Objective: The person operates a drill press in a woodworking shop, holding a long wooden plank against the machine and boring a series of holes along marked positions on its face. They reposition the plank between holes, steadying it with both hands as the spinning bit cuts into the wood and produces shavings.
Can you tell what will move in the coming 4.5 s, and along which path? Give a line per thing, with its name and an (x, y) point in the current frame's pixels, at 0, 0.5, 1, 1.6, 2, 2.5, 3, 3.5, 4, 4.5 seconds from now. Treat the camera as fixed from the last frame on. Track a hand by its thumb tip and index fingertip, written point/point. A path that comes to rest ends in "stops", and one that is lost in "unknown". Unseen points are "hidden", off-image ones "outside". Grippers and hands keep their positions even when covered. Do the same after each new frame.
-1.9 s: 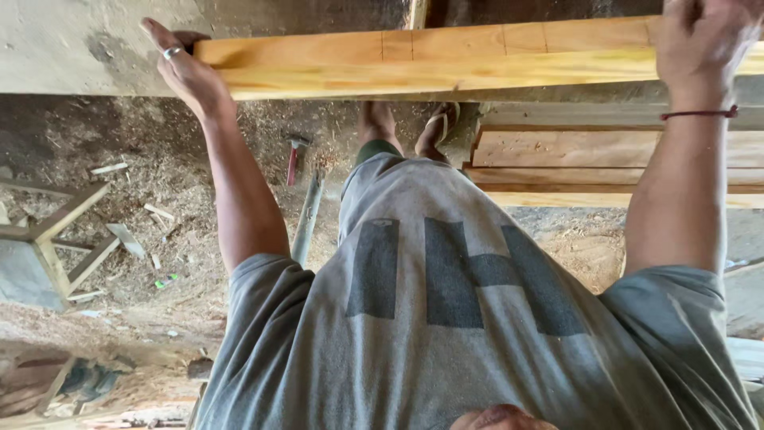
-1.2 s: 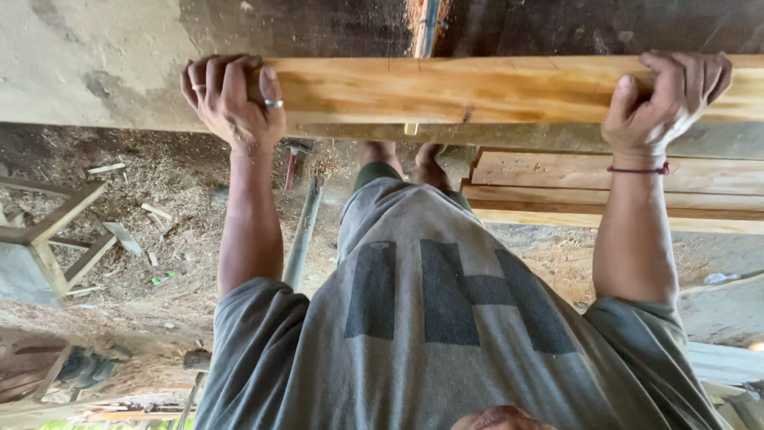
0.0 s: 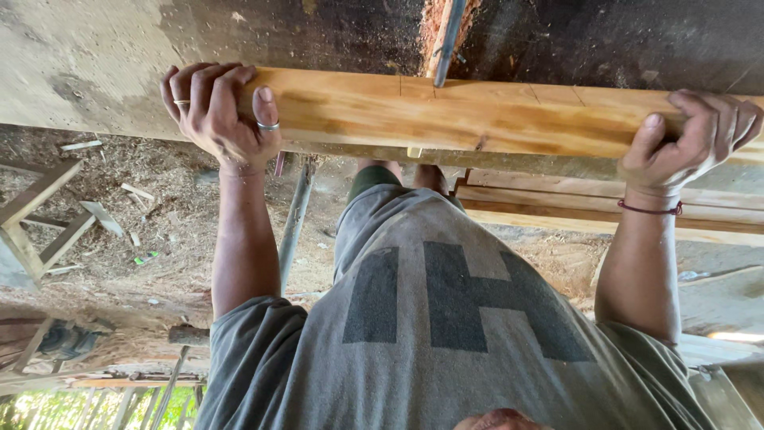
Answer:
long wooden plank with pencil marks: (504, 117) (513, 109) (524, 99) (534, 93) (523, 107) (522, 109) (523, 104) (523, 97) (526, 85) (510, 112)
left hand: (263, 83)/(250, 71) (267, 72)/(254, 57) (276, 50)/(254, 35) (279, 34)/(262, 14) (284, 68)/(269, 58) (277, 70)/(260, 57) (280, 58)/(257, 44) (276, 49)/(254, 33) (275, 24)/(253, 7) (275, 73)/(256, 58)
right hand: (657, 112)/(671, 101) (666, 108)/(678, 98) (676, 98)/(688, 88) (688, 97)/(698, 86) (672, 106)/(686, 96) (670, 112)/(686, 101) (670, 104)/(687, 95) (673, 100)/(685, 92) (678, 90)/(689, 83) (651, 112)/(666, 102)

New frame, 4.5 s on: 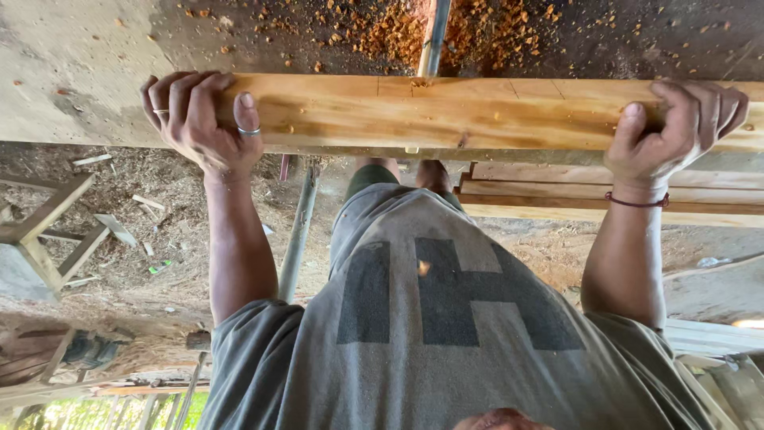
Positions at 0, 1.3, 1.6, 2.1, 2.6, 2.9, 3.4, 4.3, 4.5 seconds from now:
long wooden plank with pencil marks: (487, 113) (490, 101) (495, 92) (490, 99) (478, 117) (477, 116) (480, 109) (486, 106) (478, 122)
left hand: (245, 94)/(229, 80) (238, 73)/(217, 59) (236, 52)/(213, 38) (231, 63)/(211, 45) (234, 97)/(213, 83) (232, 95)/(212, 80) (229, 85)/(207, 67) (226, 75)/(204, 59) (235, 105)/(212, 88)
right hand: (637, 102)/(654, 90) (640, 92)/(653, 82) (645, 86)/(660, 75) (639, 90)/(654, 78) (622, 106)/(641, 96) (623, 104)/(641, 94) (630, 100)/(644, 89) (633, 97)/(649, 85) (621, 113)/(636, 100)

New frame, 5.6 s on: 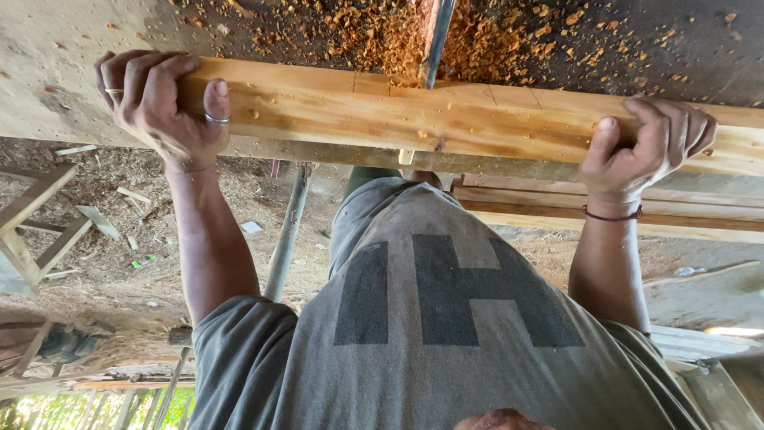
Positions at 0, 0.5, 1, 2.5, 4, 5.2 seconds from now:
long wooden plank with pencil marks: (468, 118) (476, 102) (466, 133) (466, 119) (458, 131) (467, 107)
left hand: (218, 81)/(192, 61) (212, 57)/(184, 30) (219, 102)/(197, 82) (208, 80)/(184, 60) (206, 99)/(184, 80) (189, 56)/(159, 35)
right hand: (613, 115)/(625, 107) (625, 103)/(635, 92) (601, 130)/(615, 118) (612, 118)/(622, 107) (596, 127)/(611, 115) (608, 107)/(619, 98)

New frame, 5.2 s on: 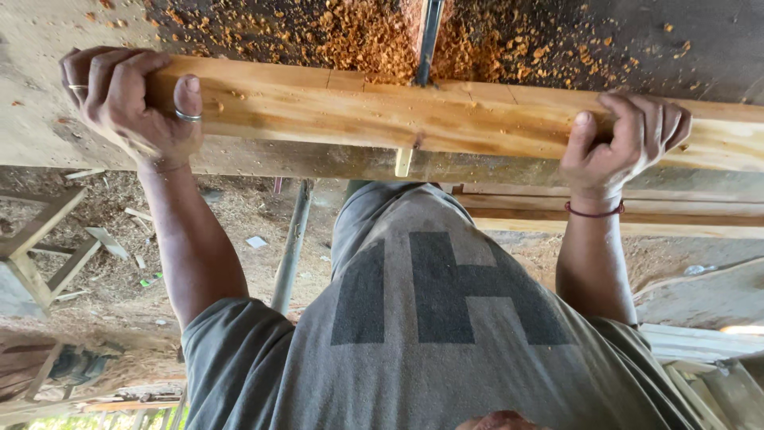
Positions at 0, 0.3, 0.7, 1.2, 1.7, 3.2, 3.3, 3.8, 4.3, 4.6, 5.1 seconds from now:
long wooden plank with pencil marks: (451, 117) (447, 131) (437, 142) (435, 138) (437, 134) (431, 143) (431, 142) (430, 140) (430, 133) (433, 127) (432, 127)
left hand: (188, 82)/(161, 63) (193, 102)/(172, 85) (195, 122)/(176, 108) (189, 119)/(170, 103) (188, 108)/(164, 92) (186, 125)/(168, 110) (184, 124)/(167, 108) (183, 117)/(162, 103) (175, 109)/(156, 91) (174, 96)/(151, 80) (169, 100)/(152, 80)
right hand: (587, 111)/(599, 102) (579, 126)/(591, 112) (563, 134)/(578, 122) (566, 131)/(578, 120) (568, 129)/(581, 114) (555, 135)/(571, 124) (556, 134)/(572, 124) (554, 131)/(570, 120) (560, 127)/(570, 117) (562, 121)/(575, 113) (565, 124)/(578, 110)

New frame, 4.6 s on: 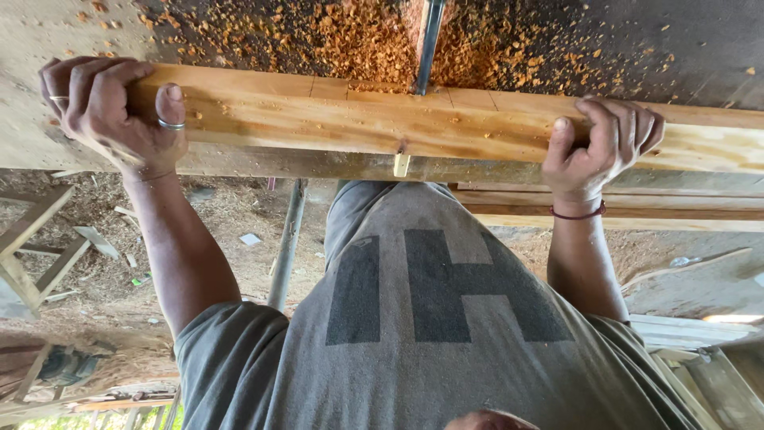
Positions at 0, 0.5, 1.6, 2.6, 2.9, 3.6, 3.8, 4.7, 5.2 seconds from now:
long wooden plank with pencil marks: (436, 121) (435, 121) (422, 143) (426, 130) (426, 122) (423, 148) (419, 150) (415, 147) (412, 147)
left hand: (170, 89)/(145, 71) (164, 92)/(146, 72) (171, 122)/(152, 108) (161, 101)/(136, 79) (157, 84)/(130, 69) (173, 134)/(154, 120) (171, 132)/(150, 117) (164, 128)/(141, 114) (165, 129)/(140, 115)
right hand: (564, 115)/(577, 107) (567, 118)/(579, 104) (545, 135)/(559, 125) (553, 121)/(566, 114) (557, 116)/(569, 109) (543, 141)/(557, 130) (538, 141)/(553, 131) (532, 140)/(548, 128) (531, 140)/(545, 126)

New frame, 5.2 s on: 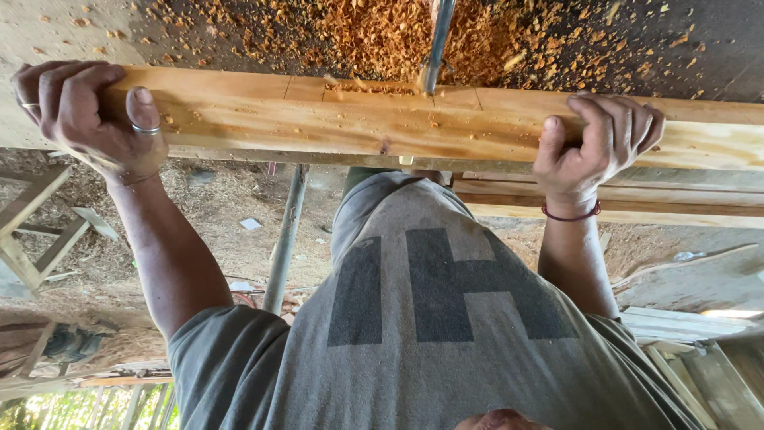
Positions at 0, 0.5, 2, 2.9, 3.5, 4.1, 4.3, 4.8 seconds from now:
left hand: (145, 92)/(120, 78) (144, 92)/(122, 73) (172, 100)/(153, 87) (174, 94)/(152, 81) (171, 92)/(150, 78) (174, 91)/(151, 81) (168, 90)/(149, 78) (168, 87)/(147, 74)

